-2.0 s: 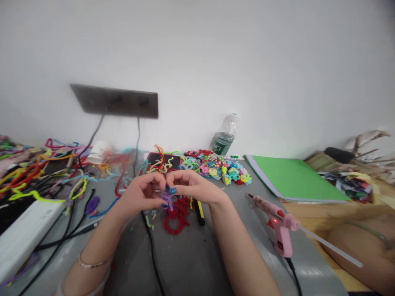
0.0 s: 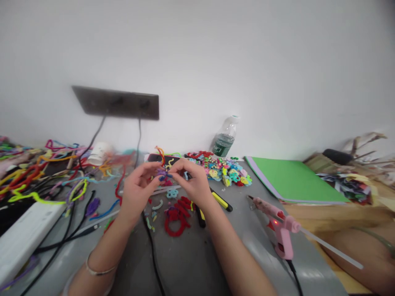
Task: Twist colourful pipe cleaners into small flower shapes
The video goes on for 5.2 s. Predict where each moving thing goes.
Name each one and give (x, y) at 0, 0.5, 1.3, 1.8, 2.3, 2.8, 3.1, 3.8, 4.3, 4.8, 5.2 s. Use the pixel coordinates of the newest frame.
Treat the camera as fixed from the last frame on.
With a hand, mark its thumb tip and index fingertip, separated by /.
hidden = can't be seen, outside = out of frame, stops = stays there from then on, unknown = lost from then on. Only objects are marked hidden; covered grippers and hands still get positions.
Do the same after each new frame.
left hand: (162, 175)/(161, 166) (164, 175)/(161, 166) (160, 172)/(159, 166) (164, 177)/(159, 179) (163, 174)/(162, 174) (163, 176)/(158, 176) (161, 175)/(156, 175) (163, 171)/(157, 171) (163, 173)/(156, 173) (162, 173)/(156, 173) (165, 174)/(161, 168)

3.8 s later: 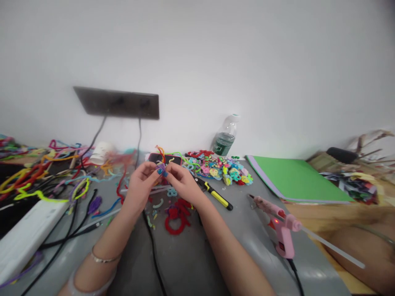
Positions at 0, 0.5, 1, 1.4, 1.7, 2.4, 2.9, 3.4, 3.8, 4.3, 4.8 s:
purple pipe cleaner flower: (162, 169) (163, 170) (162, 171) (164, 170) (165, 171) (170, 176) (169, 177) (169, 175) (171, 180) (174, 188) (159, 172)
left hand: (163, 170)/(157, 169) (163, 172)/(156, 172) (163, 171)/(156, 171) (165, 173)/(161, 167) (165, 174)/(162, 168) (168, 178)/(165, 176) (170, 176)/(163, 177) (169, 174)/(167, 168) (170, 182)/(166, 179) (174, 189)/(169, 188) (161, 167)/(158, 168)
right hand: (164, 172)/(169, 179) (163, 175)/(168, 181) (166, 176)/(169, 181) (169, 178)/(172, 182) (167, 175)/(169, 180) (168, 175)/(171, 176) (169, 176)/(171, 176) (170, 172)/(170, 173) (171, 176)/(171, 176) (173, 186)/(175, 189) (161, 172)/(165, 173)

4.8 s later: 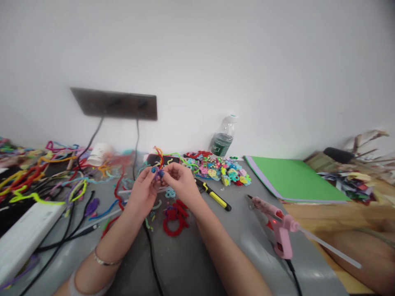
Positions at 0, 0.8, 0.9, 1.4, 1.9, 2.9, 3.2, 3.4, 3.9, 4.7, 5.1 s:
purple pipe cleaner flower: (157, 173) (164, 177) (165, 176) (166, 176) (164, 177) (164, 181) (165, 167) (161, 168) (161, 170) (165, 175) (163, 175)
left hand: (159, 169)/(156, 169) (165, 175)/(164, 175) (164, 174)/(164, 173) (165, 176)/(165, 172) (164, 173)/(162, 173) (164, 183)/(160, 183) (161, 171)/(157, 163) (157, 169)/(160, 168) (160, 172)/(160, 167) (165, 175)/(163, 172) (161, 174)/(159, 175)
right hand: (159, 173)/(163, 174) (165, 175)/(168, 177) (164, 175)/(167, 176) (164, 173)/(169, 174) (166, 175)/(167, 176) (167, 179)/(166, 182) (173, 164)/(173, 167) (169, 169)/(166, 173) (166, 172)/(164, 175) (166, 174)/(164, 173) (162, 175)/(163, 172)

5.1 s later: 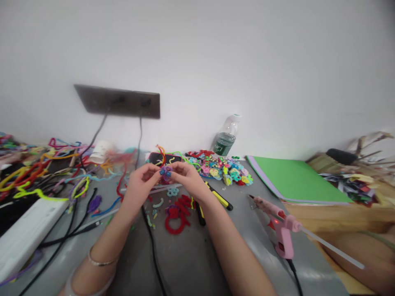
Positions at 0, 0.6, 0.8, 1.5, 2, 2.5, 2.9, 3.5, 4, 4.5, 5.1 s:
left hand: (163, 172)/(161, 173) (165, 170)/(162, 170) (164, 169)/(163, 169) (169, 177)/(164, 183) (168, 172)/(167, 174) (166, 171)/(163, 169) (165, 170)/(161, 165) (163, 170)/(163, 168) (165, 171)/(164, 170) (168, 175)/(167, 178) (167, 173)/(165, 178)
right hand: (165, 174)/(165, 171) (169, 169)/(167, 168) (167, 173)/(167, 172) (166, 178)/(168, 178) (169, 172)/(170, 172) (169, 171)/(167, 171) (170, 169)/(172, 168) (168, 169)/(168, 161) (165, 170)/(168, 168) (169, 169)/(168, 167) (167, 176)/(164, 165)

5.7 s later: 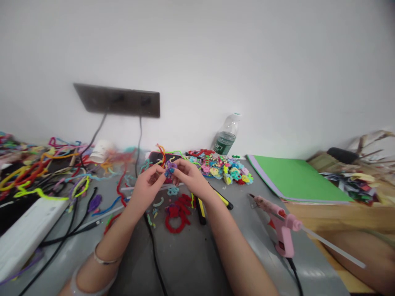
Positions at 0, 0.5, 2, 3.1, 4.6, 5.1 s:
purple pipe cleaner flower: (170, 169) (169, 169) (168, 174) (167, 179) (167, 170) (164, 171)
left hand: (167, 174)/(166, 178) (171, 175)/(166, 181) (166, 173)/(164, 180) (168, 178)/(160, 187) (168, 173)/(166, 172) (165, 170)/(163, 169)
right hand: (170, 169)/(170, 169) (168, 165)/(170, 169) (168, 174)/(172, 172) (171, 181)/(173, 178) (166, 168)/(173, 173) (163, 175)/(169, 179)

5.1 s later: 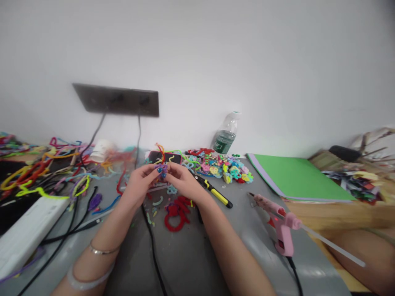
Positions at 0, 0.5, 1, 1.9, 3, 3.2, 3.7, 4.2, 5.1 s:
left hand: (164, 169)/(162, 168) (161, 167)/(156, 169) (162, 168)/(160, 170) (161, 172)/(164, 167) (165, 170)/(163, 174) (164, 170)/(163, 176) (162, 168)/(161, 169) (165, 170)/(162, 171) (164, 172)/(160, 176)
right hand: (162, 174)/(168, 178) (164, 172)/(166, 168) (165, 170)/(167, 167) (169, 169)/(168, 164) (165, 175)/(167, 167) (165, 177)/(166, 169) (168, 170)/(166, 166) (166, 169)/(167, 171) (167, 168)/(171, 172)

